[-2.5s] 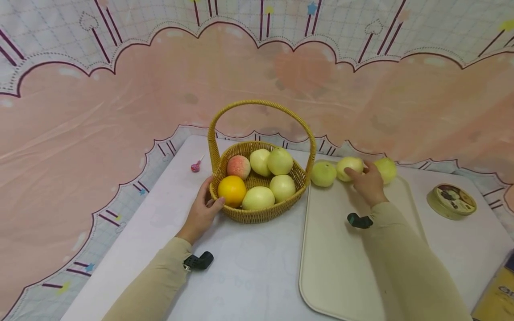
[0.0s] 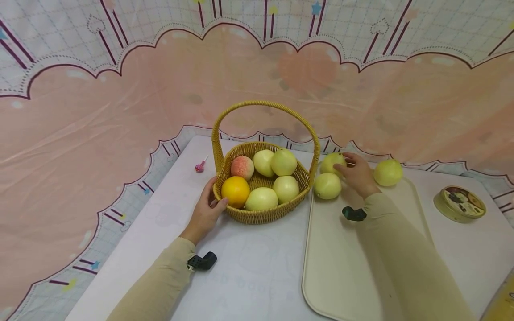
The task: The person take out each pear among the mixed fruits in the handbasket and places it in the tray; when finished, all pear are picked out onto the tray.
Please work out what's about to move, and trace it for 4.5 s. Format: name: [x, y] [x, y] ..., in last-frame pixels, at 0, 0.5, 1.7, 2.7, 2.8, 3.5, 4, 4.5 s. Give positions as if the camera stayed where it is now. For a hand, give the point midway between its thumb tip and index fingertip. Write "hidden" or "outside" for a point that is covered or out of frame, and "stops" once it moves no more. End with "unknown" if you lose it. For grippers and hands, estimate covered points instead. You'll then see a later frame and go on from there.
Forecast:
right hand: [333, 158] [331, 158] [324, 183] [323, 187] [324, 186] [329, 182] [329, 180] [322, 177]

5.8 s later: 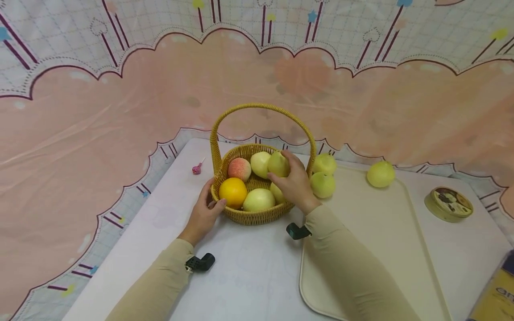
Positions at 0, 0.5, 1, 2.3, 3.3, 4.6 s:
pale green pear: [279, 165] [279, 163] [279, 163] [287, 176] [363, 196] [383, 193]
right hand: [270, 161] [272, 159] [274, 157] [283, 174] [360, 192] [382, 187]

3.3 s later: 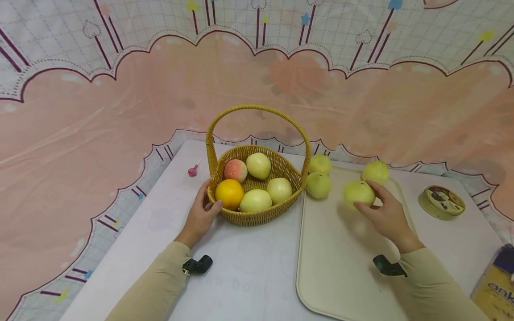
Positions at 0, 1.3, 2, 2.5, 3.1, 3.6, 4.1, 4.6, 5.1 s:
pale green pear: [358, 195] [377, 193] stops
right hand: [355, 191] [377, 187] [384, 176] [357, 175] [310, 185] [272, 188] [255, 190] [246, 192] [243, 194]

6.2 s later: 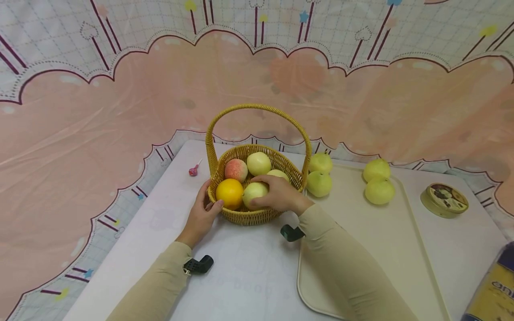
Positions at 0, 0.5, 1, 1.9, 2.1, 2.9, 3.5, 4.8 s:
pale green pear: [256, 195] [257, 194] [272, 194] [316, 206] [320, 208] [326, 211] [325, 209] [319, 203]
right hand: [245, 192] [248, 189] [263, 190] [308, 199] [313, 200] [324, 203] [324, 202] [319, 198]

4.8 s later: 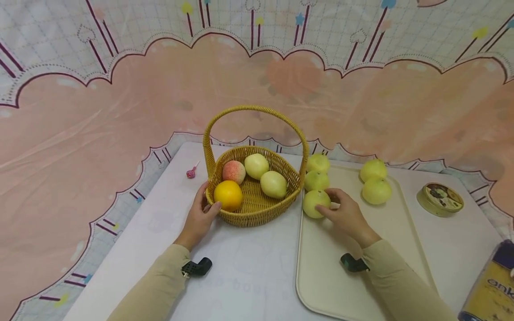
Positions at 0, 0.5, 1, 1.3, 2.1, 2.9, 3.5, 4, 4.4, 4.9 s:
pale green pear: [273, 185] [273, 185] [273, 185] [272, 184] [267, 184] [255, 191] stops
right hand: [316, 199] [313, 189] [270, 183] [263, 178] [258, 177] [249, 189] stops

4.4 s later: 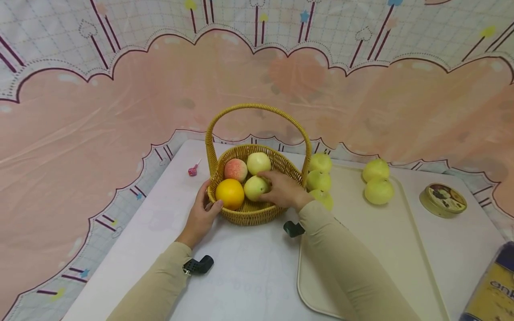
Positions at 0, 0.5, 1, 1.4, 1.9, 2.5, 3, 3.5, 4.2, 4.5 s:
pale green pear: [256, 189] [257, 190] [257, 191] [258, 190] [265, 181] [305, 189] [345, 195] [370, 207] [384, 215] [385, 214]
right hand: [251, 186] [250, 186] [250, 187] [252, 186] [263, 178] [303, 188] [343, 194] [367, 205] [381, 212] [385, 210]

